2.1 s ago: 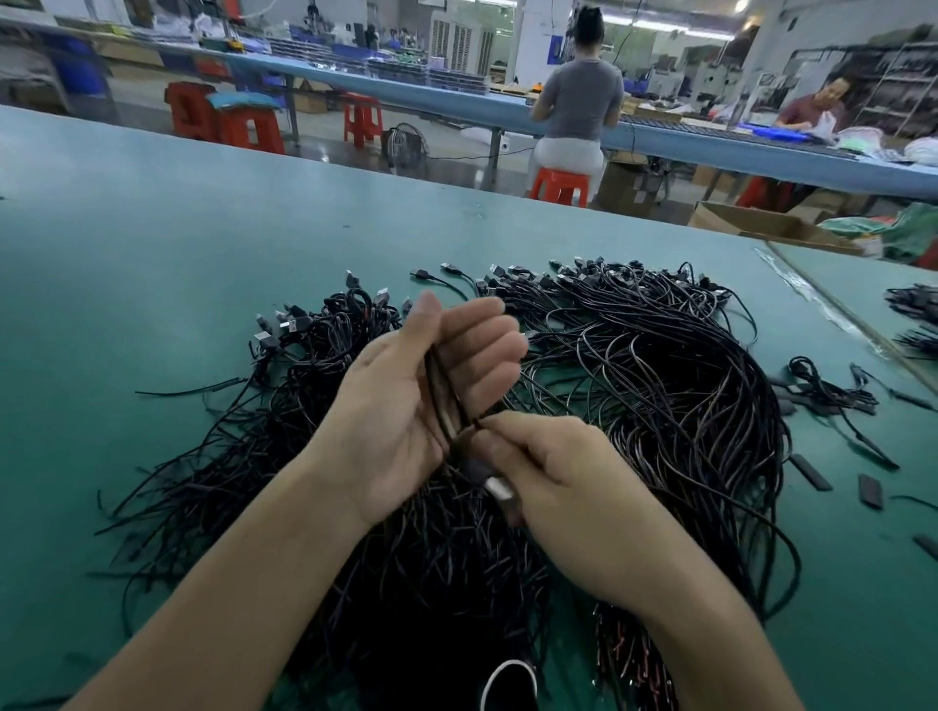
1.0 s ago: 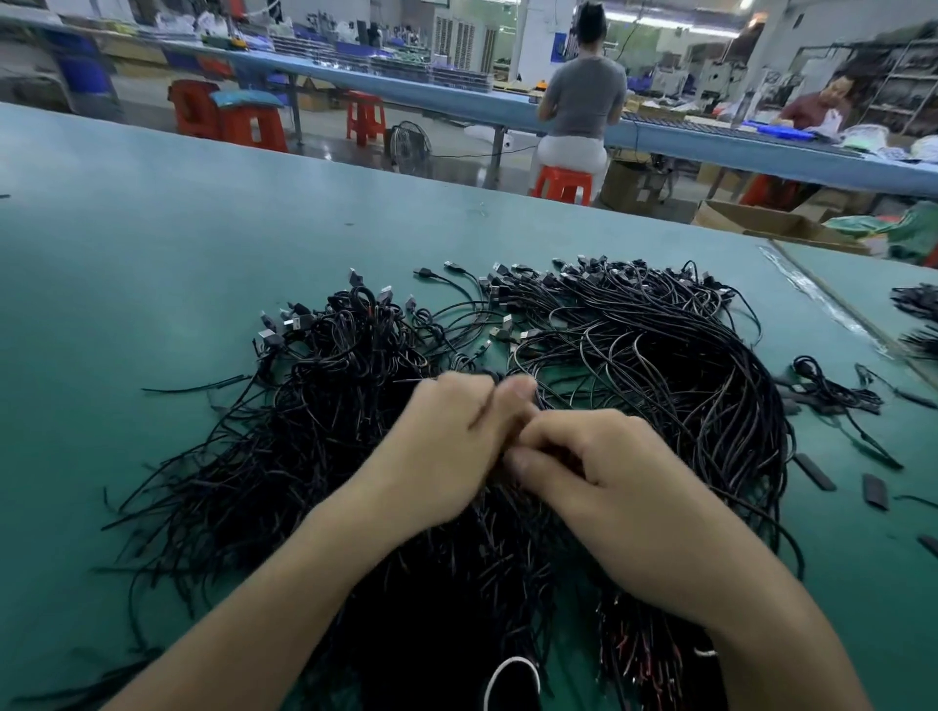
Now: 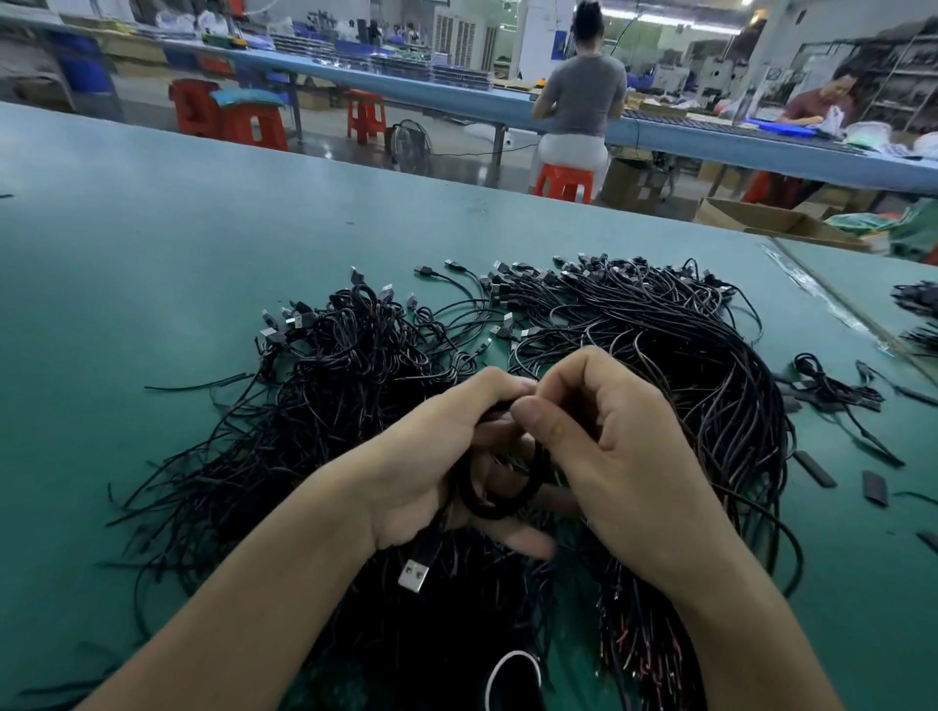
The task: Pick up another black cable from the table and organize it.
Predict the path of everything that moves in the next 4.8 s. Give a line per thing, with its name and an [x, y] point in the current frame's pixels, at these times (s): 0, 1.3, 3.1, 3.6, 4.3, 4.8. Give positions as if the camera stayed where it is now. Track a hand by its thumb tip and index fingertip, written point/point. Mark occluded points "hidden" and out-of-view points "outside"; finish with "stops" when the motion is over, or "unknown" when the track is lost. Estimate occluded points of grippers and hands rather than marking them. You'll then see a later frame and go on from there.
black USB cable: [498, 476] [446, 361] [515, 477] [515, 492] [512, 490] [500, 390]
left hand: [543, 387]/[580, 434] [432, 302]/[474, 401] [571, 588]/[556, 538] [551, 564]/[549, 535] unknown
right hand: [514, 402]/[536, 418] [538, 438]/[544, 457] [500, 447]/[510, 439] [496, 478]/[509, 465] [499, 466]/[506, 466] [522, 380]/[511, 379]

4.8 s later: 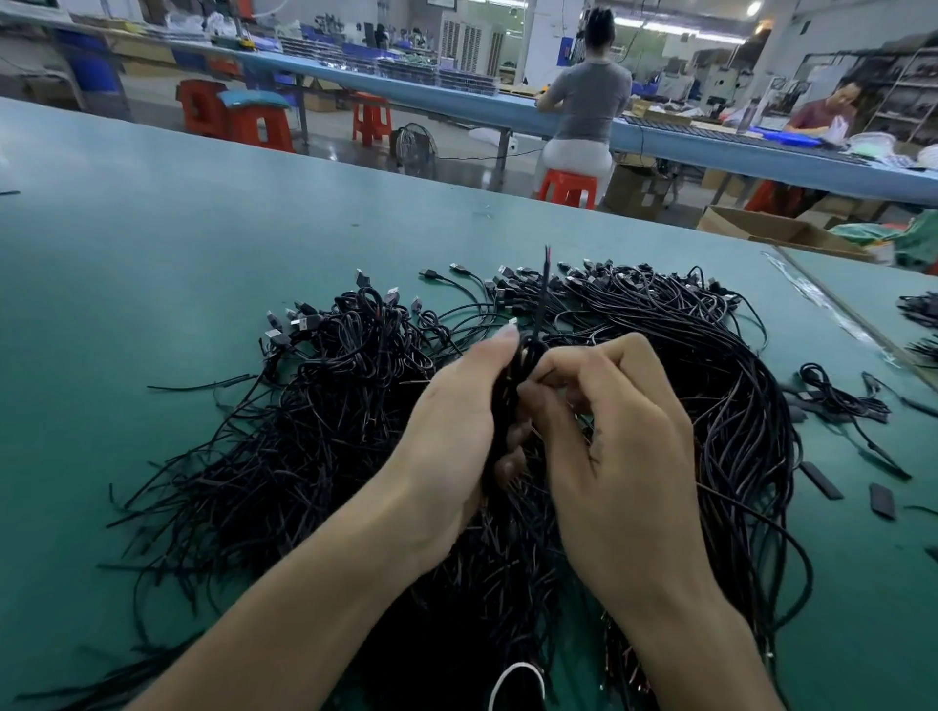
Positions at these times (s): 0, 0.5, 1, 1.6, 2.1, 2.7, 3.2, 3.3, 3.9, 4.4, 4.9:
black USB cable: [509, 396] [576, 340] [522, 351] [545, 366] [497, 373] [550, 375] [544, 367] [539, 382] [362, 307] hidden hidden
left hand: [518, 335]/[541, 395] [574, 374]/[584, 363] [462, 288]/[550, 293] [555, 386]/[508, 353] [472, 305]/[539, 308] [566, 407]/[515, 370] [560, 388]/[571, 370] [547, 408]/[552, 384] [415, 349]/[375, 298] [447, 358]/[458, 336] [492, 440]/[513, 432]
right hand: [532, 386]/[520, 384] [578, 360]/[577, 359] [529, 380]/[522, 389] [545, 376]/[541, 377] [506, 396]/[496, 409] [567, 377]/[557, 393] [520, 403]/[500, 407] [519, 412]/[515, 435] [586, 444]/[597, 411] [574, 414]/[577, 424] [436, 441]/[453, 481]

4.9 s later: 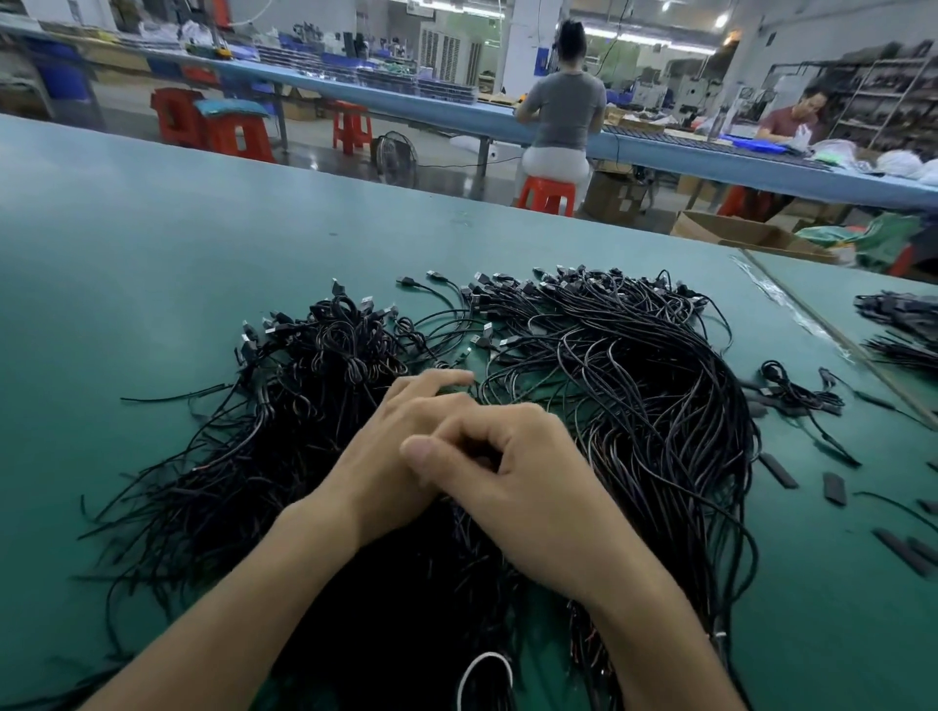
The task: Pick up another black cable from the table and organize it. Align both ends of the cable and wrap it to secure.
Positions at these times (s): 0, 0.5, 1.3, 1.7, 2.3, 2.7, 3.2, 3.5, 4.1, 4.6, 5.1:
black USB cable: hidden [471, 394] [528, 418] [506, 490] [451, 375] [455, 438] [497, 414] [501, 473] [427, 435] [398, 390] [440, 444]
left hand: [463, 441]/[484, 433] [447, 342]/[392, 378] [563, 440]/[510, 451] [606, 428]/[553, 523] [462, 286]/[482, 372] [484, 303]/[543, 365] [531, 421]/[490, 472] [523, 401]/[496, 519] [451, 317]/[488, 353] [408, 299]/[477, 316] [462, 348]/[517, 360]
right hand: [401, 441]/[416, 479] [603, 455]/[611, 474] [576, 408]/[564, 424] [563, 401]/[548, 419] [587, 406]/[580, 446] [523, 474]/[525, 504] [487, 481]/[493, 509] [503, 451]/[504, 478] [469, 476]/[463, 508] [506, 519]/[484, 545] [468, 565]/[461, 566]

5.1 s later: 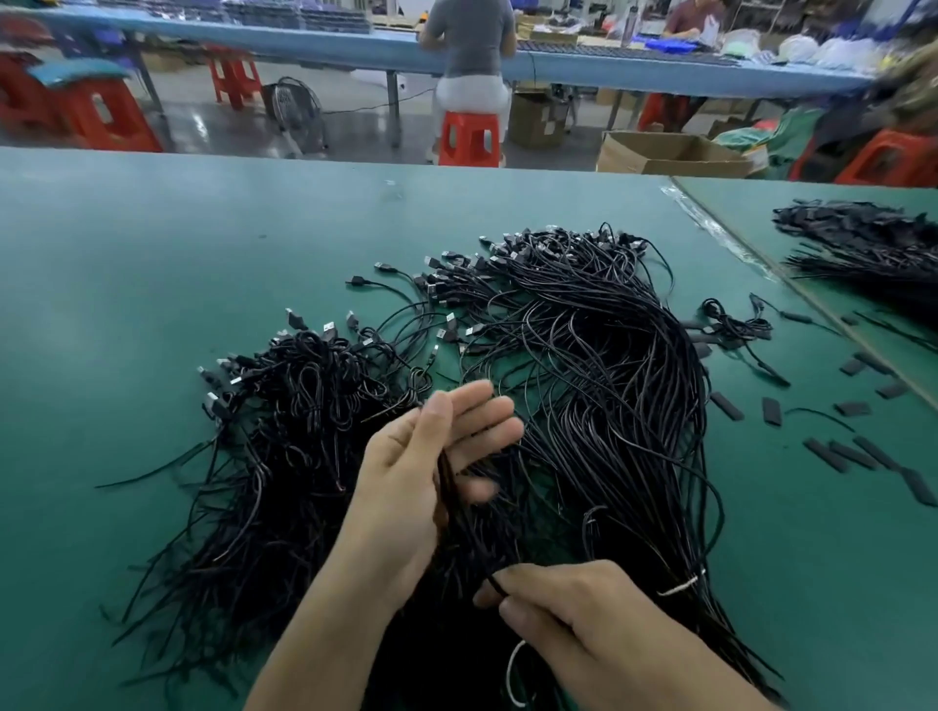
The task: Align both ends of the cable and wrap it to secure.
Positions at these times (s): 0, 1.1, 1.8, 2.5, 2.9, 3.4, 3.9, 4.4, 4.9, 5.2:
black USB cable: [448, 491] [399, 451] [466, 560] [491, 535] [506, 503] [421, 434] [408, 397] [451, 449] [461, 449] [451, 444]
left hand: [451, 401]/[500, 393] [374, 372]/[429, 364] [515, 441]/[474, 542] [497, 498]/[482, 543] [518, 423]/[547, 509] [395, 385]/[457, 454] [405, 386]/[433, 423] [446, 416]/[481, 475] [442, 384]/[507, 412] [423, 392]/[473, 475]
right hand: [499, 596]/[487, 586] [435, 528]/[429, 546] [499, 511]/[528, 497] [504, 496]/[511, 487] [515, 470]/[528, 473] [474, 520]/[481, 502] [448, 516]/[462, 521] [510, 420]/[509, 428] [480, 454]/[466, 455] [466, 477]/[459, 482]

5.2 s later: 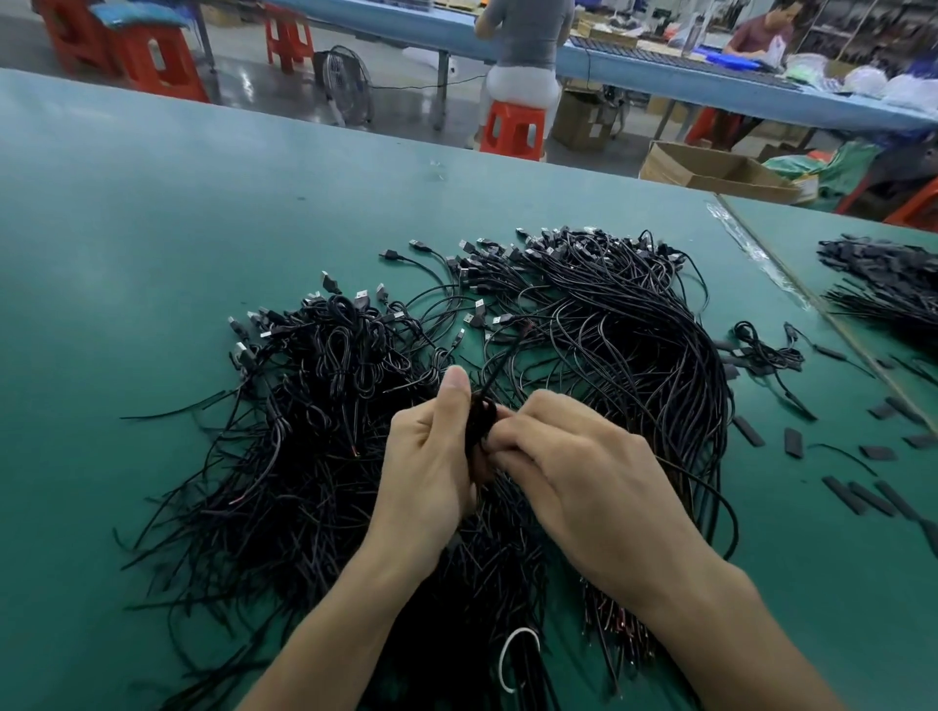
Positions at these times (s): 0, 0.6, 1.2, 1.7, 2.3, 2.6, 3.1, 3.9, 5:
black USB cable: [481, 421] [498, 489] [520, 513] [510, 499] [492, 450] [464, 438] [515, 391] [506, 444] [490, 455]
left hand: [460, 365]/[497, 455] [518, 445]/[529, 509] [568, 548]/[546, 546] [560, 530]/[549, 527] [481, 381]/[533, 415] [440, 355]/[483, 417] [553, 427]/[505, 325] [490, 372]/[526, 379] [482, 406]/[526, 404]
right hand: [492, 455]/[484, 459] [503, 459]/[507, 474] [504, 491]/[513, 484] [499, 474]/[510, 486] [510, 422]/[526, 425] [459, 450]/[485, 448] [557, 405]/[603, 417] [509, 438]/[555, 454] [492, 458]/[537, 472]

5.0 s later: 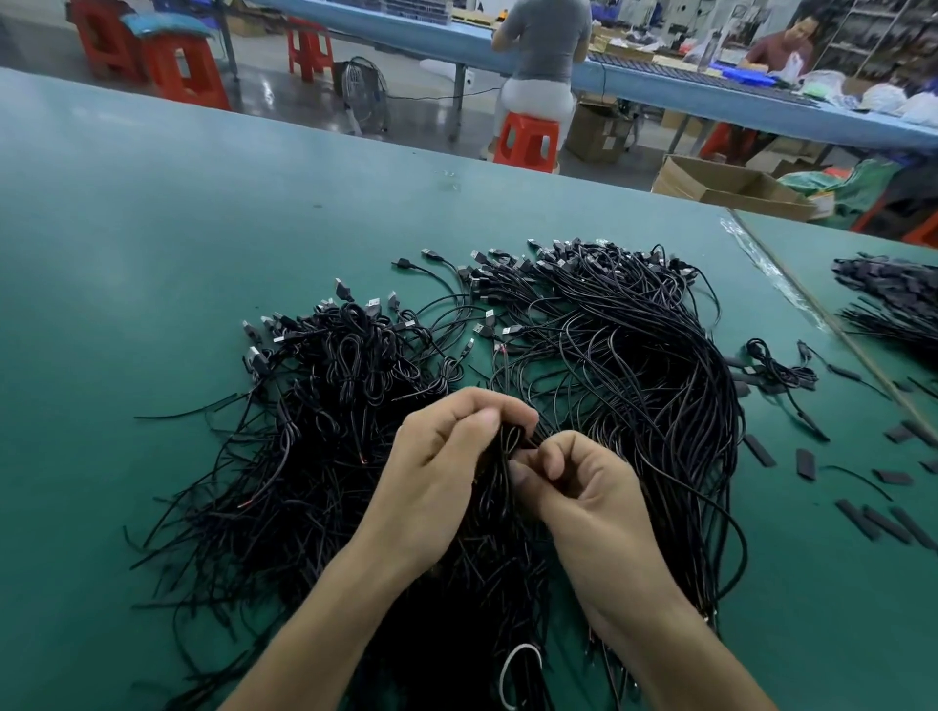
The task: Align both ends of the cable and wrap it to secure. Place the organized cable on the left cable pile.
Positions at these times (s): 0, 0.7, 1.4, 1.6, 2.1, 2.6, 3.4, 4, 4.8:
black USB cable: [498, 469] [536, 491] [416, 383] [355, 365] hidden hidden hidden hidden hidden
black USB cable: hidden hidden hidden hidden [454, 411] [461, 421] [526, 416] [449, 470] [492, 443]
left hand: [491, 420]/[535, 420] [527, 470]/[576, 455] [437, 400]/[411, 379] [386, 366]/[350, 345] [460, 420]/[478, 359] [307, 303]/[296, 368] [489, 429]/[438, 454] [431, 334]/[485, 377] [483, 369]/[463, 455]
right hand: [500, 471]/[544, 488] [556, 455]/[604, 467] [604, 446]/[619, 426] [623, 445]/[640, 441] [464, 441]/[438, 447] [624, 454]/[623, 486] [619, 403]/[593, 424] [455, 467]/[466, 502] [492, 436]/[488, 472]

